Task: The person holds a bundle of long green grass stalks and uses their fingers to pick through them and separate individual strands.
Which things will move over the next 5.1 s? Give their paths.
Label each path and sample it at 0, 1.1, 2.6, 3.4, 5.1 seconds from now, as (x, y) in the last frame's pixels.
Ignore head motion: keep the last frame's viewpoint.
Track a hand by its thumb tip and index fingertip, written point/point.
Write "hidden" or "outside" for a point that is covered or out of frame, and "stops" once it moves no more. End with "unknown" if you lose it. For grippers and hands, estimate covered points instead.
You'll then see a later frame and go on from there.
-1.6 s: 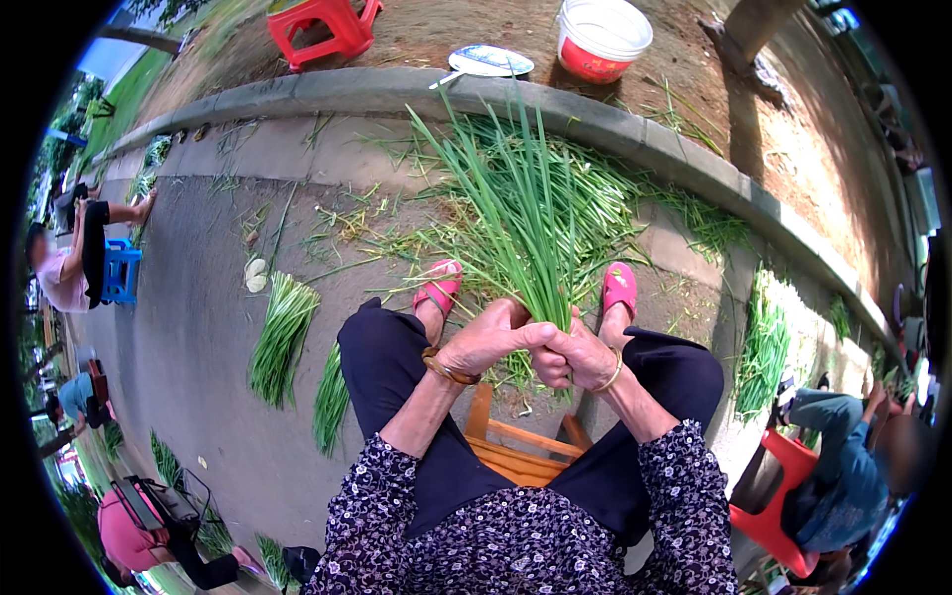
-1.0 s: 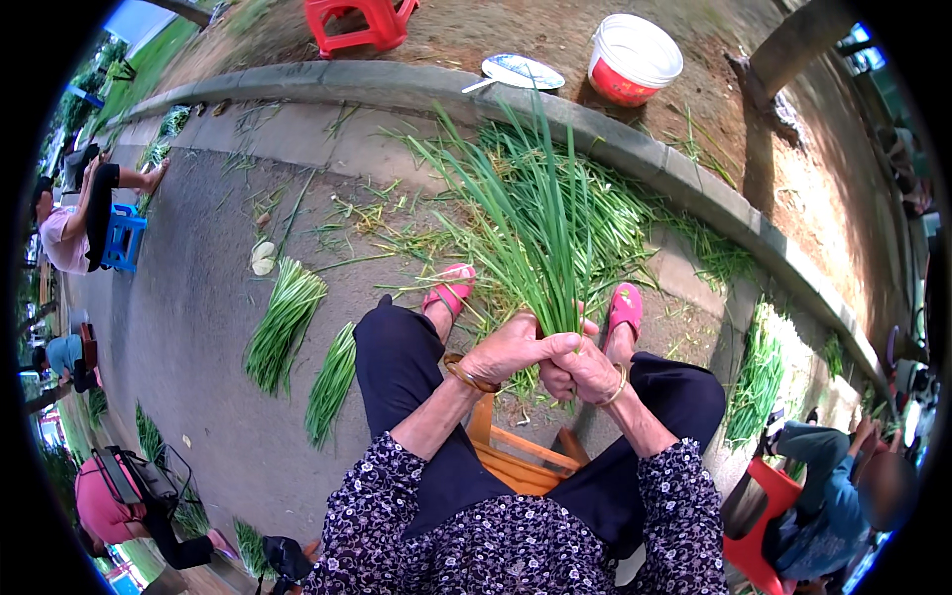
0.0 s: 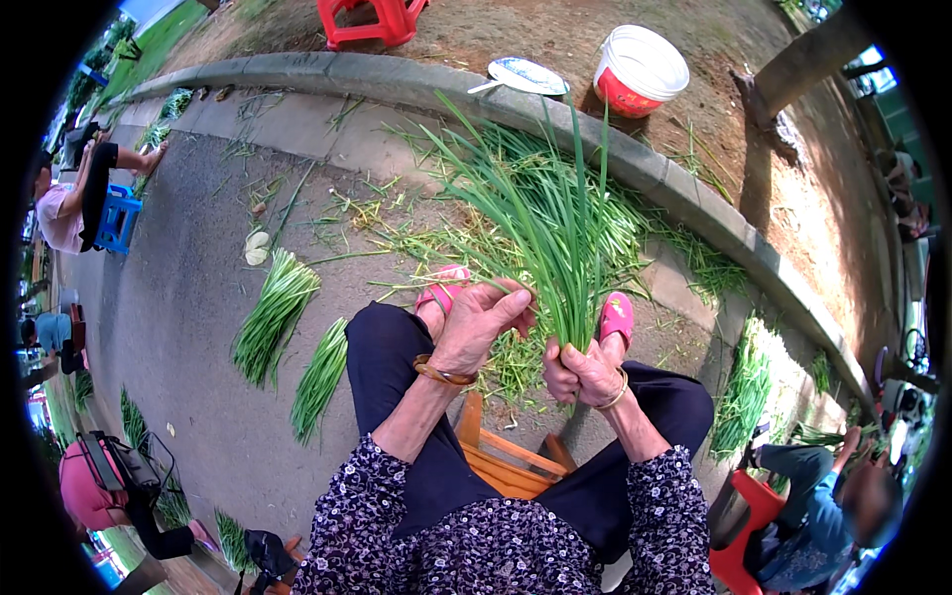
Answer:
bundle of long green grass stalks: (565, 290) (554, 302) (447, 272) (466, 271) (527, 275)
left hand: (523, 294)/(532, 297) (517, 304)/(520, 300) (429, 236)/(456, 260) (478, 255)/(492, 286) (544, 289)/(540, 324)
right hand: (573, 344)/(551, 358) (559, 339)/(543, 357) (572, 310)/(532, 332) (538, 351)/(530, 322) (482, 396)/(491, 399)

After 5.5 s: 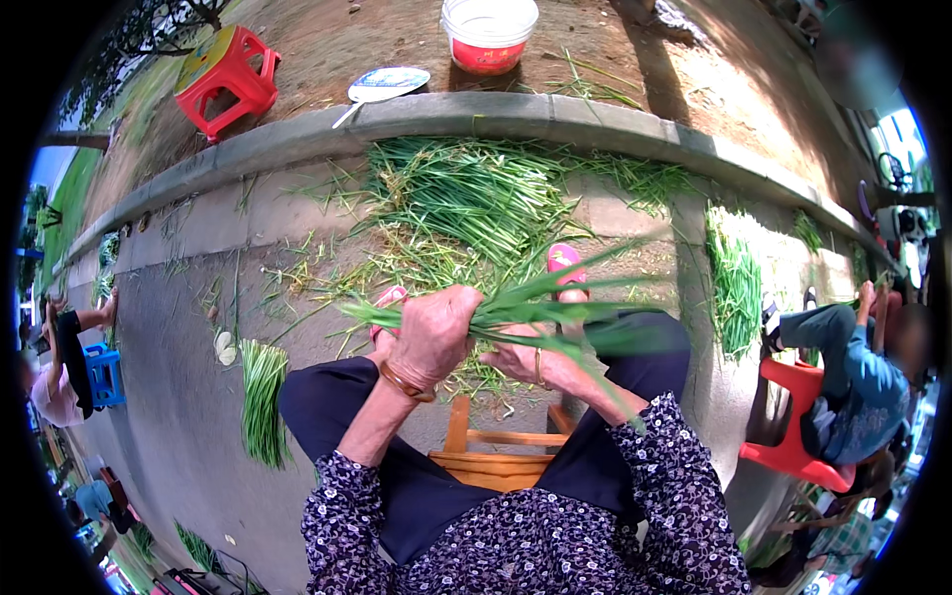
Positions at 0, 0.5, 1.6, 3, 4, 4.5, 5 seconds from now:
bundle of long green grass stalks: (491, 309) (431, 303) (449, 282) (450, 286) (451, 287) (464, 292) (471, 301)
left hand: (475, 312)/(475, 308) (418, 296)/(417, 288) (459, 300)/(471, 331) (456, 304)/(469, 343) (461, 307)/(464, 339) (469, 320)/(469, 347) (473, 329)/(470, 353)
right hand: (502, 347)/(496, 326) (556, 284)/(551, 276) (606, 206)/(590, 217) (634, 205)/(620, 194) (579, 223)/(569, 210) (614, 206)/(598, 197) (603, 211)/(590, 196)

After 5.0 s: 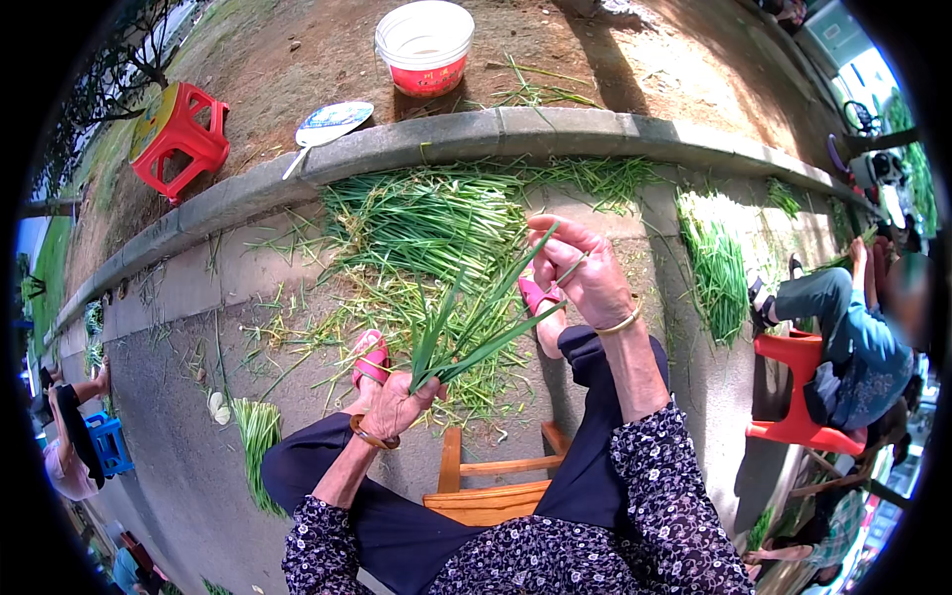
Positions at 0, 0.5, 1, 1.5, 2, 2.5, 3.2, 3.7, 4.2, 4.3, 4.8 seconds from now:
bundle of long green grass stalks: (431, 350) (418, 343) (390, 342) (397, 339) (363, 336) (391, 326) (389, 331) (379, 331) stops
left hand: (436, 379)/(440, 400) (426, 374)/(432, 392) (418, 368)/(415, 381) (431, 360)/(411, 381) (390, 341)/(392, 356) (427, 342)/(418, 358) (424, 347)/(408, 367) (412, 346)/(399, 354) stops
right hand: (548, 240)/(532, 224) (550, 241)/(540, 233) (553, 250)/(547, 239) (567, 227)/(566, 215) (524, 241)/(516, 236) (464, 296)/(441, 286) (457, 283)/(450, 287) (492, 266)/(484, 262) (484, 278)/(474, 271) (480, 290)/(472, 276) (470, 298)/(465, 280)

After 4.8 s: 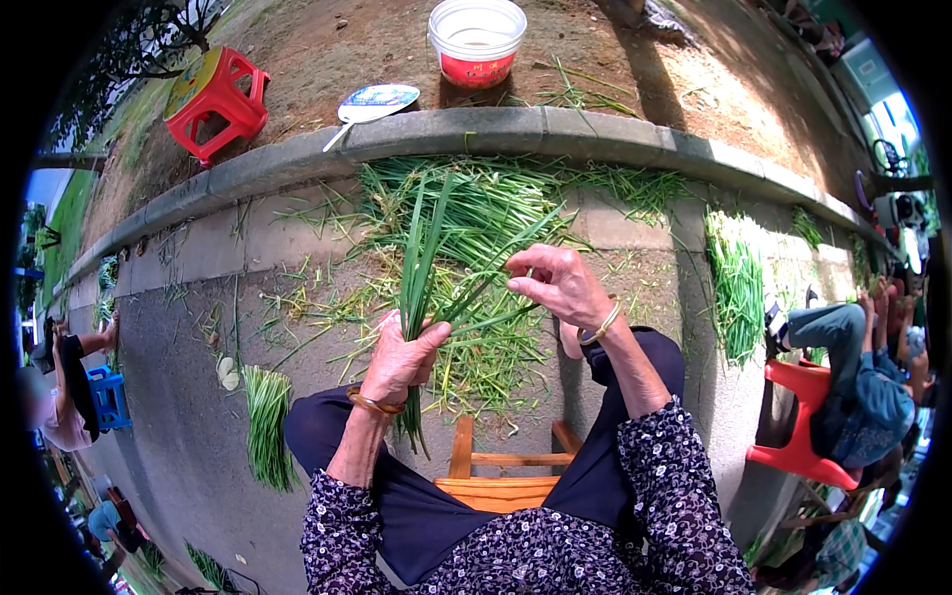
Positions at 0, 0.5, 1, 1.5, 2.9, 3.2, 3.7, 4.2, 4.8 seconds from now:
bundle of long green grass stalks: (415, 306) (413, 307) (411, 310) (388, 309) (468, 296) (466, 295) (447, 305) (441, 300) (439, 300)
left hand: (446, 326)/(432, 334) (449, 327)/(418, 341) (441, 327)/(434, 335) (407, 302)/(428, 315) (487, 348)/(490, 363) (486, 344)/(489, 364) (468, 332)/(480, 348) (461, 334)/(468, 352) (455, 327)/(466, 349)
right hand: (513, 284)/(508, 266) (511, 283)/(505, 273) (568, 222)/(559, 218) (554, 231)/(549, 229) (478, 319)/(473, 325) (478, 313)/(483, 327) (472, 308)/(474, 321) (553, 227)/(541, 206) (574, 236)/(571, 221)

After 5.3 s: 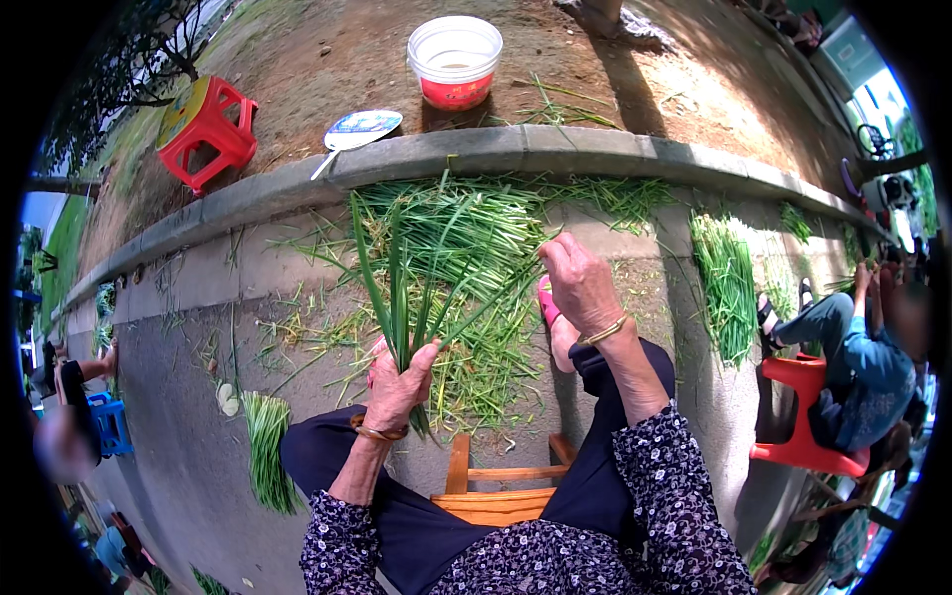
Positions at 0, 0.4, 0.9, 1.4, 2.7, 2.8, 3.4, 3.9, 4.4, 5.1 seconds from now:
bundle of long green grass stalks: (405, 327) (388, 328) (387, 331) (410, 333) (414, 332) (414, 333) (420, 339) (416, 335) (421, 330) (435, 331)
left hand: (433, 345)/(436, 350) (422, 344)/(427, 350) (424, 348)/(428, 347) (452, 371)/(440, 367) (448, 381)/(438, 361) (449, 380)/(437, 362) (449, 371)/(440, 379) (445, 376)/(437, 354) (449, 368)/(445, 375) (455, 370)/(457, 392)
right hand: (556, 260)/(548, 253) (560, 241)/(560, 239) (552, 242)/(539, 235) (553, 245)/(543, 246) (532, 257)/(512, 245) (529, 263)/(507, 251) (521, 282)/(509, 277) (518, 277)/(520, 272) (531, 273)/(526, 266) (584, 219)/(577, 218)

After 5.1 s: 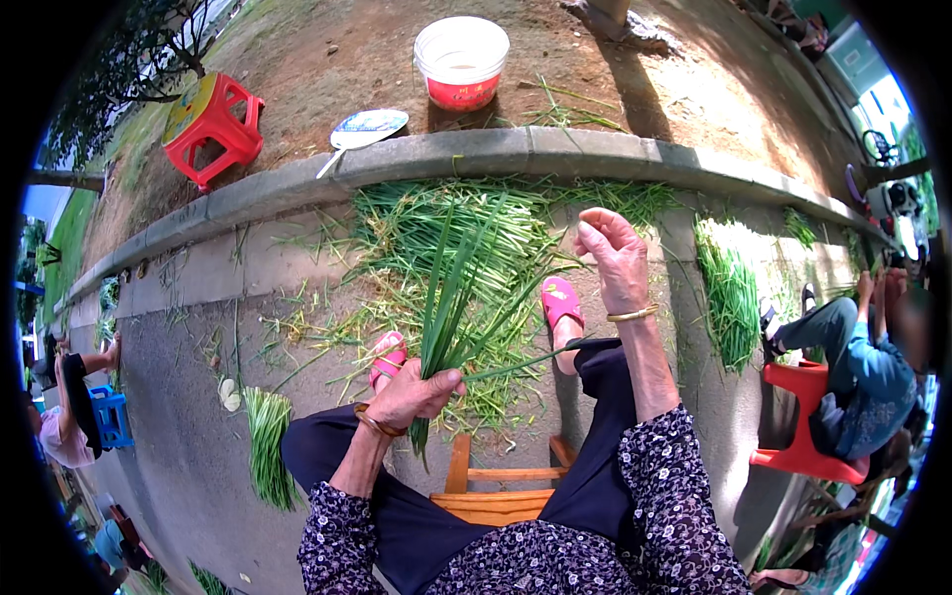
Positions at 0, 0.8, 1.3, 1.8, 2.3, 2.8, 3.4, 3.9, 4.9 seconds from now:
bundle of long green grass stalks: (439, 330) (450, 328) (431, 337) (424, 323) (416, 323) (417, 323) (417, 322) (416, 320) (424, 324)
left hand: (458, 369)/(459, 391) (449, 353)/(464, 388) (433, 342)/(463, 386) (437, 341)/(455, 372) (430, 337)/(448, 363) (437, 340)/(449, 365) (435, 337)/(446, 363) (439, 339)/(447, 362) (446, 340)/(455, 363)
right hand: (589, 221)/(582, 220) (488, 315)/(467, 298) (477, 327)/(461, 315) (478, 321)/(469, 317) (475, 318)/(473, 308) (485, 304)/(474, 293) (501, 288)/(488, 280) (475, 318)/(467, 308) (477, 325)/(480, 318)

